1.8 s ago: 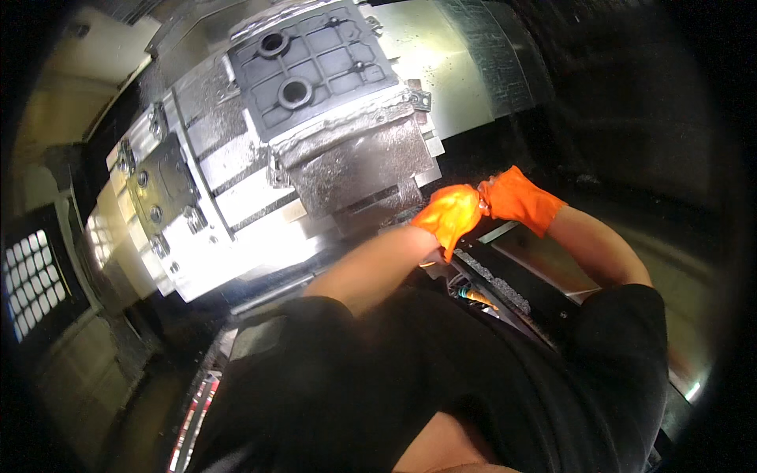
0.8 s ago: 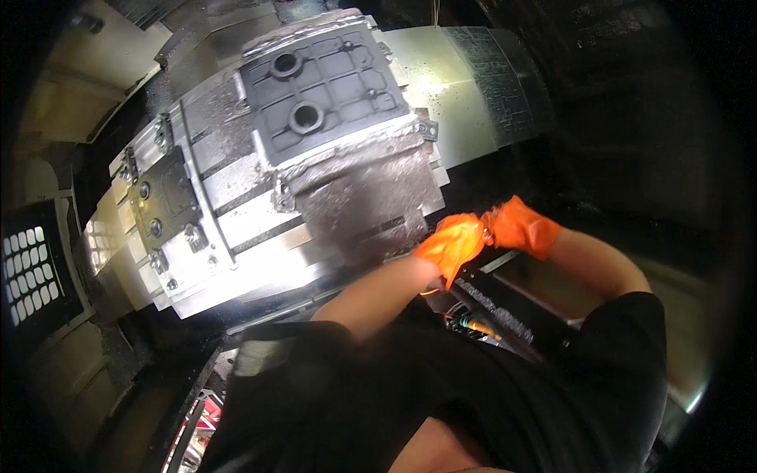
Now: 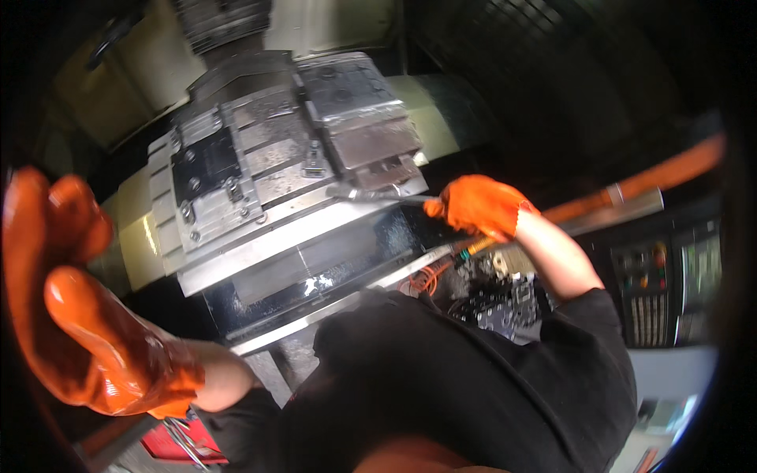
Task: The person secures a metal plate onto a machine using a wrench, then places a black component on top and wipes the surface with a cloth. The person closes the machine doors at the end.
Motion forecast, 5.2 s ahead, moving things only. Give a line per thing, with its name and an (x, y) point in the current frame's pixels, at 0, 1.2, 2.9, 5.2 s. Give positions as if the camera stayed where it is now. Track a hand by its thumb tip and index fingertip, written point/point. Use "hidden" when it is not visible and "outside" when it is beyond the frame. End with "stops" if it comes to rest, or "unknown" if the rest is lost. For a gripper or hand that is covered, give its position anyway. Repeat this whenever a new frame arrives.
left hand: (73, 252)/(51, 174) (267, 344)/(269, 345) unknown
right hand: (441, 213)/(441, 221) (583, 294)/(571, 287) unknown

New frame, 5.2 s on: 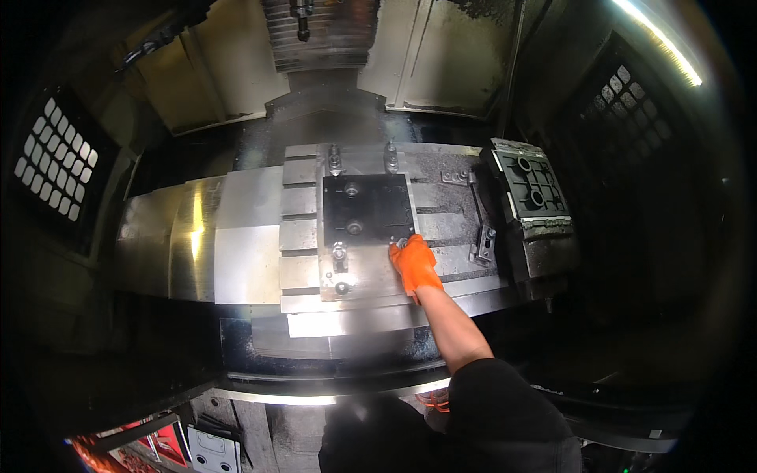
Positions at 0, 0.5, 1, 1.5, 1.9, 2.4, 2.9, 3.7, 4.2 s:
sliding machine door with window and bar handle: (124, 423) (124, 423) (124, 423) (124, 423) (124, 423) (124, 423) (85, 393) (83, 411) (79, 420)
sliding machine door with window and bar handle: (620, 416) (620, 416) (620, 416) (620, 416) (620, 416) (620, 416) (620, 416) (635, 400) outside
right hand: (390, 243)/(413, 242) (380, 170)/(397, 173) (346, 169)/(367, 169) (343, 179)/(349, 184) (329, 275)/(346, 261) (392, 243)/(415, 251) (393, 357)/(409, 336) (619, 352)/(614, 343) (554, 418)/(548, 424)

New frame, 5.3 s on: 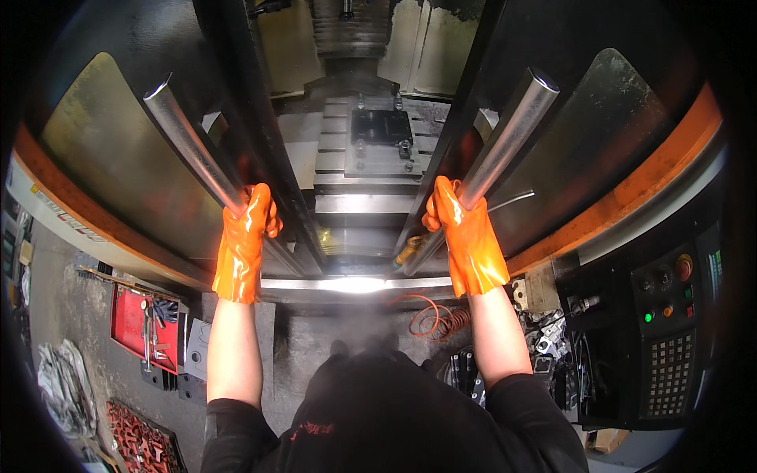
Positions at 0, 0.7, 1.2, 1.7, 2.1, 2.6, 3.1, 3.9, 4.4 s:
sliding machine door with window and bar handle: (166, 177) (164, 170) (167, 165) (166, 163) (159, 164) (160, 162) (160, 163) (163, 158) (165, 157)
sliding machine door with window and bar handle: (550, 160) (549, 160) (523, 148) (506, 137) (501, 133) (501, 133) (493, 133) (482, 131) (445, 132)
left hand: (265, 184)/(252, 212) (269, 182)/(263, 206) (284, 182)/(281, 198) (279, 184)/(273, 200) (274, 187)/(274, 205) (271, 186)/(272, 203) (272, 187)/(266, 199) (274, 186)/(274, 201) (276, 184)/(274, 197)
right hand: (435, 181)/(447, 205) (440, 179)/(444, 202) (405, 176)/(414, 203) (390, 174)/(401, 201) (388, 174)/(395, 200) (385, 175)/(394, 200) (381, 175)/(391, 200) (368, 174)/(367, 196) (321, 174)/(327, 193)

